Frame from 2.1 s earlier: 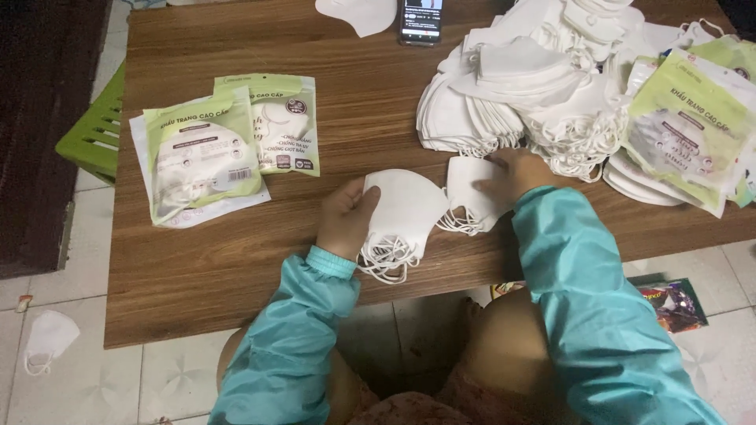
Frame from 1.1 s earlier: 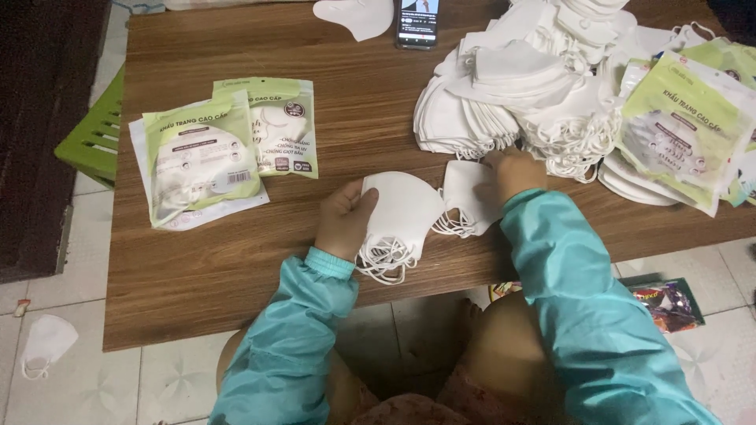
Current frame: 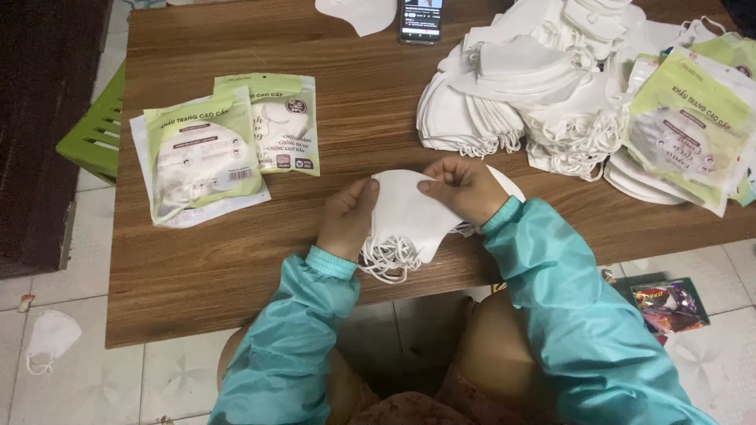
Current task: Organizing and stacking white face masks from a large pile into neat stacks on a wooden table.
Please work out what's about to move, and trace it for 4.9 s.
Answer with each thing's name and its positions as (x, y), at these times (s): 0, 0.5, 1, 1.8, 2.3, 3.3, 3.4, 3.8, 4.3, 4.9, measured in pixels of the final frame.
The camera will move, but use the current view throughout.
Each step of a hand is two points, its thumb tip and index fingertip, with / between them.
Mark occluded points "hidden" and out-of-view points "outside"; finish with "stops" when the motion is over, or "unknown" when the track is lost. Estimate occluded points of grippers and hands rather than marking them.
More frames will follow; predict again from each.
stack of white face masks: (399, 221) (397, 217) (397, 217) (392, 218) (399, 223) (398, 225) (398, 225) (394, 223) (371, 211) (390, 221)
white face mask: hidden (476, 192) (474, 192) (475, 168) (419, 214) (408, 221) (406, 221) (397, 216) (422, 179) (400, 209)
left hand: (370, 184)/(381, 181) (369, 187)/(372, 178) (368, 188)/(373, 180) (368, 187)/(371, 178) (375, 189)/(382, 184) (370, 191)/(378, 188) (369, 188)/(379, 185) (361, 186)/(370, 185) (330, 176)/(341, 173) (378, 183)/(371, 177)
right hand: (424, 186)/(426, 181) (475, 179)/(481, 158) (487, 191)/(487, 158) (499, 138)/(501, 131) (424, 186)/(424, 179) (407, 205)/(406, 178) (406, 206)/(403, 179) (398, 197)/(400, 177) (461, 174)/(464, 151) (423, 204)/(422, 185)

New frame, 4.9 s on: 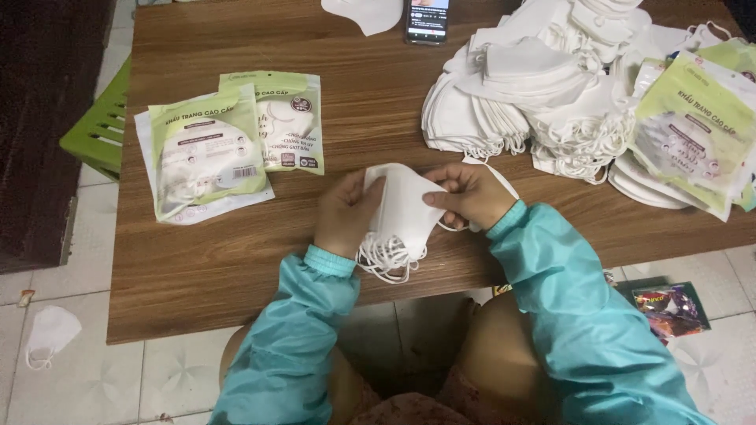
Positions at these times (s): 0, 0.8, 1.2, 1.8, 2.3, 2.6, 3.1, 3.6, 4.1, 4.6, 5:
stack of white face masks: (395, 218) (393, 218) (411, 231) (377, 202) (380, 217) (387, 212) (329, 156) (383, 195) (391, 201) (382, 207) (397, 220)
white face mask: (405, 207) (396, 208) (415, 226) hidden hidden hidden hidden hidden hidden hidden hidden
white face mask: (493, 189) (493, 189) (493, 189) (476, 190) (450, 203) (408, 192) (334, 117) (391, 171) (399, 182) hidden hidden
small stack of white face masks: hidden hidden hidden hidden hidden hidden (421, 193) (492, 158) stops
white face mask: hidden hidden hidden hidden hidden hidden hidden (481, 194) (479, 198) (431, 221) (416, 218)
left hand: (384, 180)/(377, 174) (370, 191)/(354, 170) (403, 226)/(403, 206) (359, 182)/(361, 175) (381, 196)/(377, 194) (367, 188)/(367, 188) (291, 149)/(294, 148) (354, 180)/(355, 182) (363, 182)/(364, 184) (370, 193)/(376, 194) (375, 194)/(392, 203)
right hand: (429, 202)/(428, 183) (413, 195)/(420, 168) (426, 207)/(429, 183) (480, 199)/(497, 184) (447, 212)/(447, 198) (406, 200)/(411, 190) (404, 249)/(393, 224) (491, 201)/(492, 182) (490, 188)/(489, 164) (449, 190)/(448, 181) (433, 192)/(434, 187)

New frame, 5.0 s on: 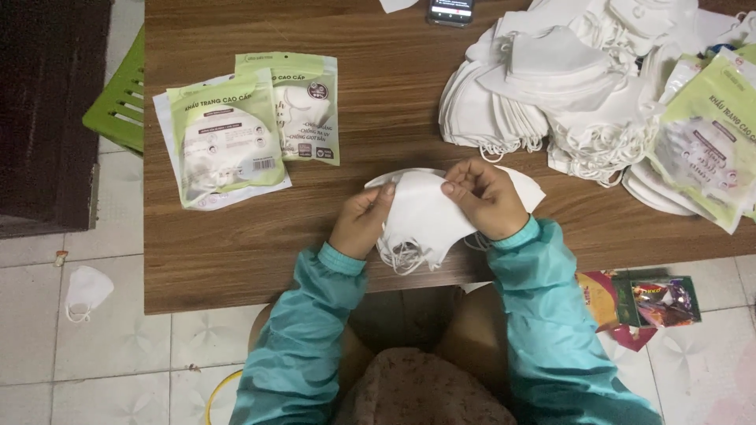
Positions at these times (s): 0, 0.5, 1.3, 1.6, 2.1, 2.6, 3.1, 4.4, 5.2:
white face mask: (426, 214) (426, 220) (428, 225) (425, 221) (423, 221) (423, 223) (423, 213) (416, 209) (413, 207)
left hand: (387, 189)/(404, 197) (394, 194)/(407, 204) (394, 194)/(405, 201) (398, 196)/(412, 207) (395, 196)/(411, 207) (401, 204)/(412, 226) (400, 200)/(406, 201) (392, 193)/(395, 197) (385, 190)/(391, 193)
right hand: (445, 189)/(446, 183) (434, 198)/(436, 183) (434, 203)/(435, 180) (425, 200)/(433, 182) (419, 204)/(425, 178) (422, 206)/(430, 193) (468, 176)/(468, 164) (504, 170)/(509, 162) (494, 190)/(503, 165)

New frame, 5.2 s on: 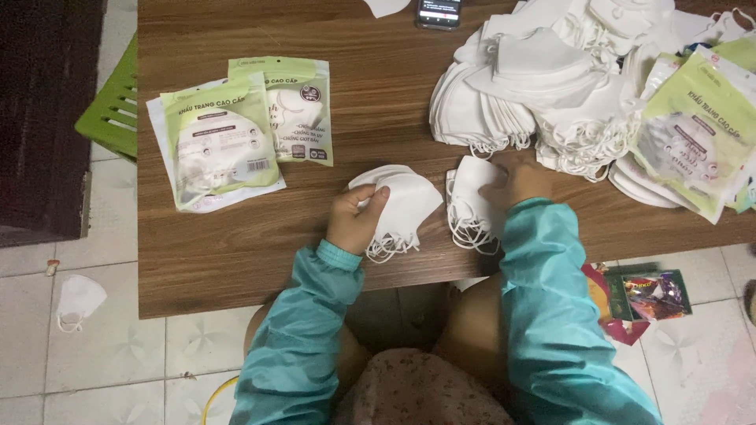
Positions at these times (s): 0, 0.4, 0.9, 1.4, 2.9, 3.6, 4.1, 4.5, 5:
stack of white face masks: (399, 208) (400, 208) (399, 207) (391, 205) (408, 217) stops
white face mask: (477, 190) (477, 191) (479, 189) (464, 187) (419, 211) (412, 207) hidden hidden hidden
white face mask: hidden hidden hidden hidden (474, 189) (482, 169) (424, 218) (421, 214) (416, 210)
left hand: (379, 189)/(385, 192) (382, 190)/(385, 192) (381, 189)/(385, 192) (376, 187)/(381, 188) (392, 197)/(395, 198) (387, 193)/(392, 196) (392, 193)/(400, 201) (395, 199)/(398, 201) (392, 194)/(388, 189)
right hand: (486, 188)/(494, 164) (491, 189)/(498, 173) (492, 176)/(493, 170) (486, 162)/(493, 154) (473, 190)/(490, 160) (513, 146)/(521, 141) (429, 192)/(430, 186) (462, 184)/(462, 171) (486, 196)/(488, 166)

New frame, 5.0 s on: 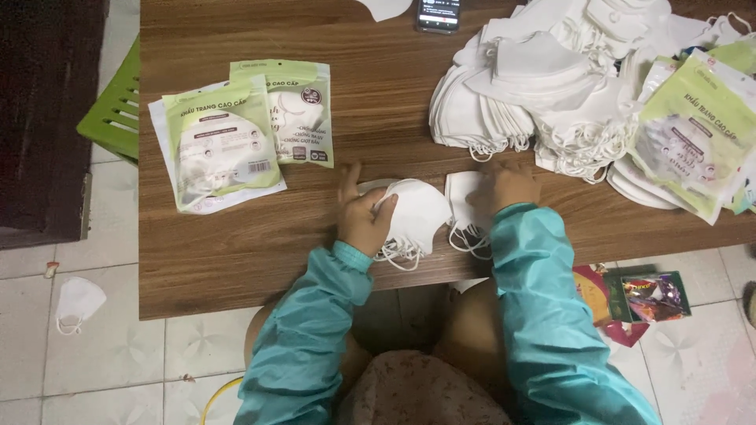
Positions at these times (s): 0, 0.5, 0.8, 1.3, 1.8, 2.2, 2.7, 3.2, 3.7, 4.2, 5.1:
white face mask: (470, 198) (470, 198) (470, 198) (472, 195) (457, 204) (427, 226) (417, 213) (410, 203) (412, 206) (405, 204) hidden
white face mask: hidden hidden hidden hidden hidden hidden hidden (474, 196) (474, 196) (477, 190) (422, 219)
left hand: (394, 195)/(389, 190) (382, 190)/(387, 187) (382, 195)/(386, 168) (393, 202)/(396, 185) (389, 185)/(392, 183) (404, 197)/(402, 196) (391, 196)/(391, 197) (376, 186)/(378, 188) (380, 190)/(382, 191) (379, 187)/(383, 189) (395, 195)/(400, 198)
right hand: (486, 198)/(487, 168) (491, 189)/(487, 172) (486, 193)/(482, 184) (485, 176)/(487, 173) (469, 182)/(472, 174) (429, 204)/(423, 182) (442, 188)/(442, 172) (489, 182)/(492, 179) (473, 193)/(484, 177) (482, 174)/(490, 159) (422, 202)/(425, 193)

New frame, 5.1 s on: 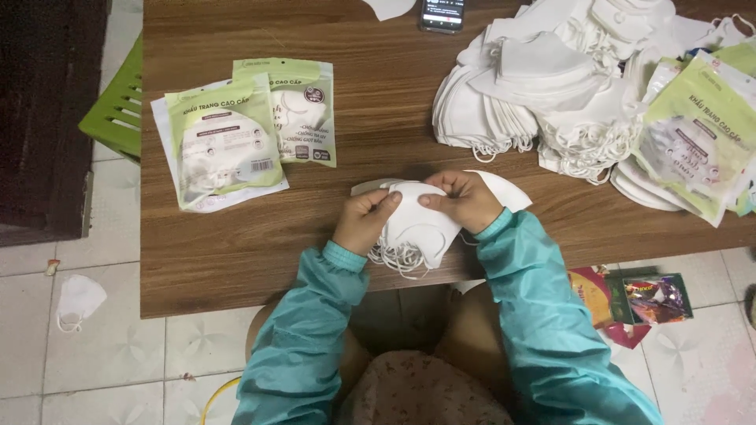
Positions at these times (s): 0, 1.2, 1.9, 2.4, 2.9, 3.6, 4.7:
right hand: (422, 202)/(425, 193) (486, 190)/(488, 171) (490, 181)/(491, 167) (481, 191)/(484, 169) (490, 186)/(486, 174) (485, 187)/(483, 180) (515, 171)/(516, 166)

